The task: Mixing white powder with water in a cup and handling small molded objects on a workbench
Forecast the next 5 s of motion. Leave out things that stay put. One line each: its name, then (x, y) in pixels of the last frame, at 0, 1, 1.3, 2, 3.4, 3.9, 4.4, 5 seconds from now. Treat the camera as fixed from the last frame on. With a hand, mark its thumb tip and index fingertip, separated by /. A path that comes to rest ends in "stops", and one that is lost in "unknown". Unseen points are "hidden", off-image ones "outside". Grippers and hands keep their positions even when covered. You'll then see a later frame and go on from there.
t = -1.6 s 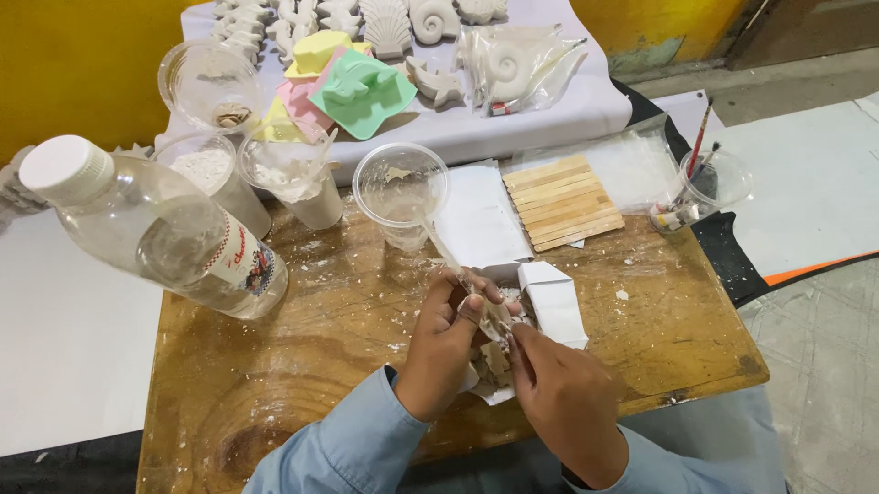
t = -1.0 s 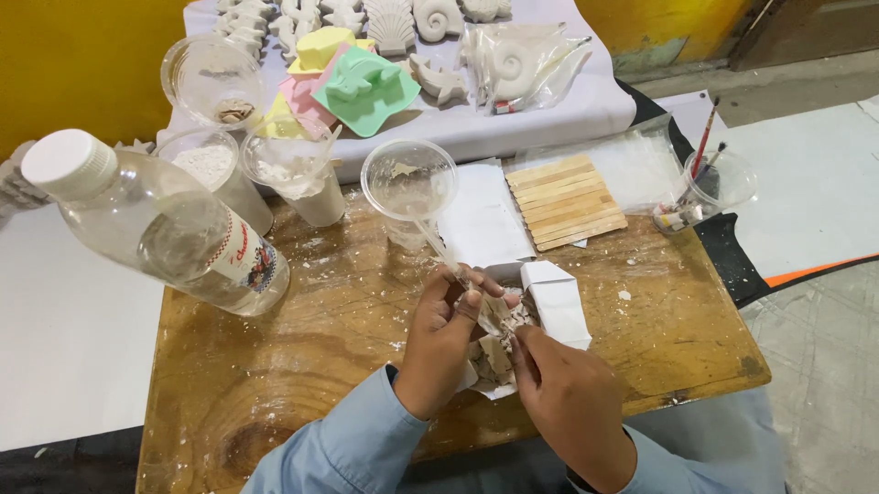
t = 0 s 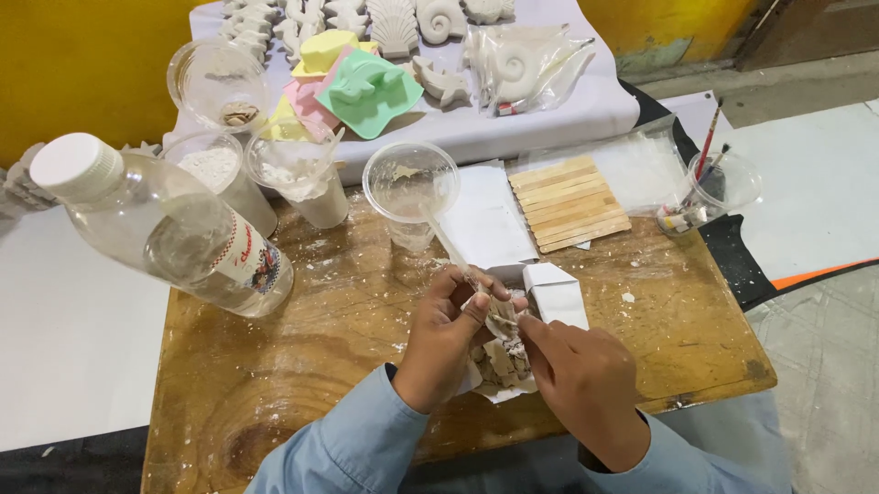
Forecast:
right hand: (529, 334)/(522, 323) (539, 348)/(537, 344) (526, 339)/(519, 329) (527, 321)/(511, 316) (522, 329)/(511, 331) (517, 353)/(509, 340) (514, 329)/(510, 313) (535, 333)/(515, 332)

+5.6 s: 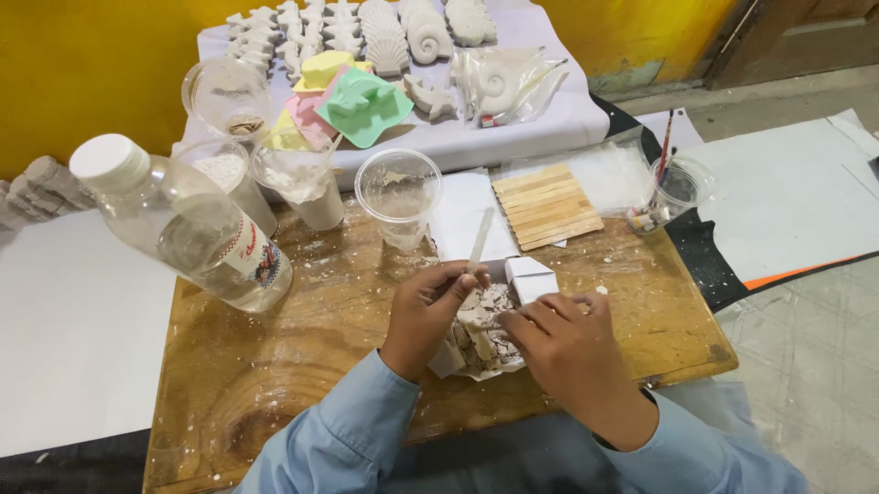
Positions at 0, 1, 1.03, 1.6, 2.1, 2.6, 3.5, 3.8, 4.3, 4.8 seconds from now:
clear plastic spoon: (472, 263) (562, 282) (567, 281) (553, 287) (543, 298) (579, 287) (601, 268) (581, 261) (571, 264) (568, 267)
white paper box of plaster scraps: (492, 318) (492, 318) (492, 318) (492, 318) (492, 318) (492, 318) (489, 321) (490, 314) (334, 345) (274, 365)
wooden craft stick: (582, 306) (527, 353) (527, 353) (527, 353) (527, 353) (527, 353) (537, 353) (534, 344) (375, 359) (306, 379)
left hand: (475, 279)/(484, 270) (490, 298)/(495, 291) (489, 296)/(492, 290) (493, 296)/(493, 296) (502, 309)/(503, 302) (487, 293)/(488, 288) (455, 312)/(435, 307) (430, 309)/(412, 300) (260, 357)/(258, 360) (204, 371)/(198, 346)
right hand: (507, 321)/(503, 325) (556, 274)/(544, 277) (561, 273)/(548, 276) (545, 281)/(534, 283) (529, 294)/(523, 297) (581, 285)/(575, 276) (656, 260)/(628, 259) (621, 258)/(600, 255) stops

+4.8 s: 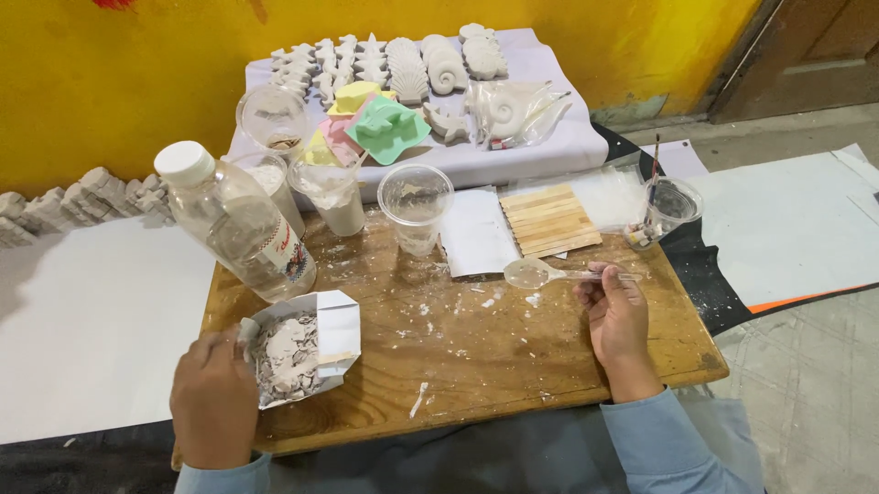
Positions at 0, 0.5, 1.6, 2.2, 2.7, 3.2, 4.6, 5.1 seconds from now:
clear plastic spoon: (569, 274) (568, 282) (492, 234) (482, 242) (488, 236) (504, 247) (325, 161) (331, 151)
clear plastic mixing cup: (416, 207) (416, 207) (464, 229) (460, 229) (457, 238) (455, 245) (401, 213) (394, 206)
wooden craft stick: (327, 360) hidden (308, 369) stops
left hand: (236, 350)/(232, 328) (362, 333)/(360, 321) (480, 256)/(442, 209) (475, 258)/(435, 207) (468, 257)/(434, 210) (473, 246)/(429, 217) (434, 224)/(369, 216) (427, 212)/(360, 204)
right hand: (611, 269)/(595, 269) (613, 275)/(597, 274) (495, 241)/(491, 245) (483, 229)/(477, 237) (491, 232)/(488, 237) (512, 251)/(505, 248) (321, 142)/(323, 150) (329, 126)/(332, 138)

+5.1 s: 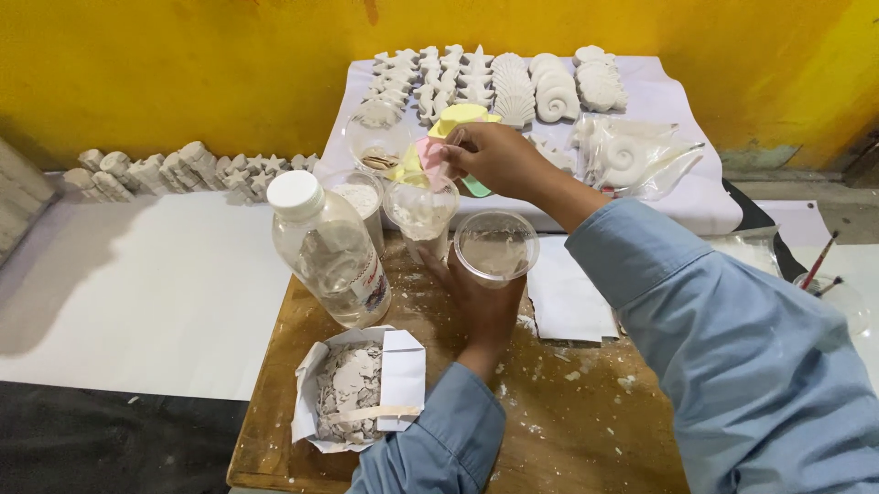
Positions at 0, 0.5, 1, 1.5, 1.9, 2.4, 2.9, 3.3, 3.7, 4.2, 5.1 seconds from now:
clear plastic spoon: (437, 178) (428, 189) (440, 190) (451, 189) (462, 168) (498, 216) (448, 183) (429, 200) (444, 196) (451, 195) (469, 170)
clear plastic mixing cup: (494, 250) (487, 244) (488, 245) (485, 247) stops
left hand: (523, 257)/(455, 238) (521, 254)/(453, 234) (520, 254)/(453, 231) (524, 256)/(450, 240) (512, 258)/(448, 244) (506, 261)/(438, 241) (511, 262)/(442, 238) (507, 258)/(440, 239) stops
right hand: (441, 153)/(440, 164) (430, 179)/(435, 181) (445, 164)/(442, 176) (470, 151)/(466, 165) (501, 129)/(493, 142) (507, 192)/(508, 197) (470, 144)/(462, 153) (428, 186)/(420, 192) (444, 182)/(442, 192) (458, 168)/(449, 183) (505, 138)/(488, 148)

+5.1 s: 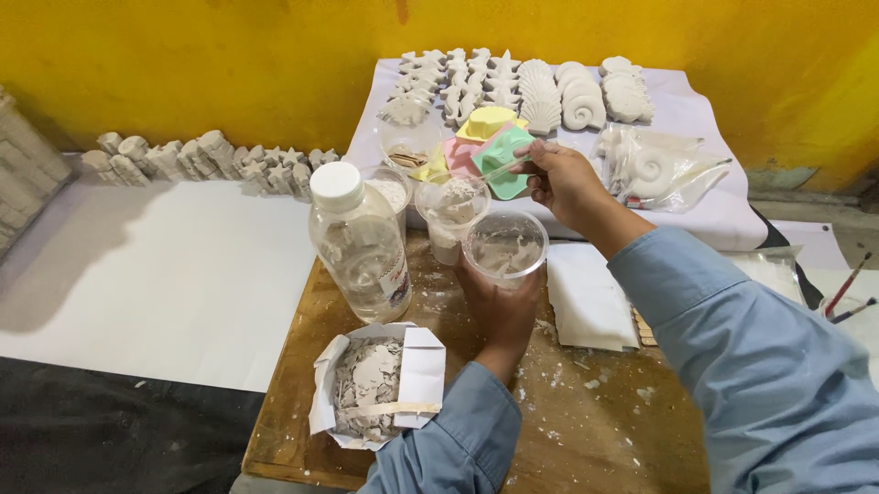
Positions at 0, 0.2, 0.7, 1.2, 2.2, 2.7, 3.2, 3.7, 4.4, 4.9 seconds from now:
clear plastic spoon: (494, 173) (506, 169) (530, 228) (457, 193) (481, 184) (488, 185) (489, 188) (505, 171) (518, 162) hidden
clear plastic mixing cup: (504, 247) (505, 248) (504, 249) (511, 246) (510, 244) (510, 245) (511, 245) (510, 247) (508, 248) (540, 262)
left hand: (536, 258)/(465, 237) (539, 259)/(466, 236) (535, 262)/(465, 238) (540, 265)/(471, 241) (541, 260)/(470, 235) (540, 258)/(465, 234) (543, 262)/(471, 241) (537, 260)/(470, 236) (538, 260)/(467, 238) (565, 277)/(504, 243)
right hand: (533, 143)/(516, 151) (552, 131)/(534, 142) (529, 218)/(534, 225) (457, 184)/(457, 192) (508, 152)/(493, 165) (510, 154)/(497, 164) (512, 154)/(498, 166) (546, 138)/(529, 147) (564, 104)/(541, 125) (410, 168)/(407, 120)

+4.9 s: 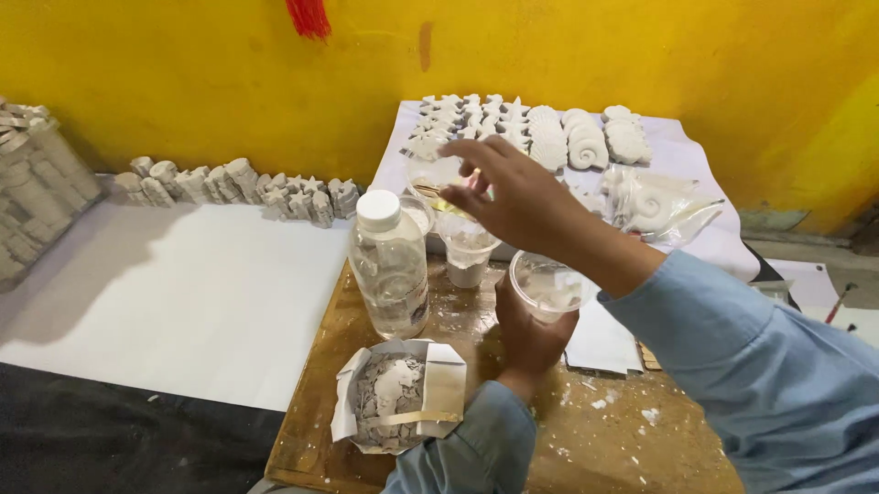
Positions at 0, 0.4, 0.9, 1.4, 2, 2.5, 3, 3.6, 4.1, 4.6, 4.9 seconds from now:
clear plastic mixing cup: (551, 284) (582, 338) (602, 327) (547, 298) (572, 385) stops
clear water bottle with white cap: (389, 266) (391, 274) (584, 161) (849, 406) (757, 431) (768, 434) (751, 414) (743, 410) (740, 412) (744, 414) outside
left hand: (574, 299)/(518, 266) (607, 345)/(565, 288) (613, 368)/(583, 291) (573, 325)/(519, 282) (598, 427)/(543, 340) (548, 443)/(476, 377) (501, 442)/(500, 437) (396, 384)/(396, 363) (394, 364)/(388, 342) (459, 417)/(446, 388) outside
right hand: (445, 196)/(442, 156) (351, 239)/(370, 204) (680, 30)/(730, 35) outside (787, 388)/(813, 368) (835, 477)/outside (692, 439)/(820, 415) (686, 439)/(795, 409) (686, 443)/(790, 406) (693, 442)/(774, 400) outside/(712, 490)

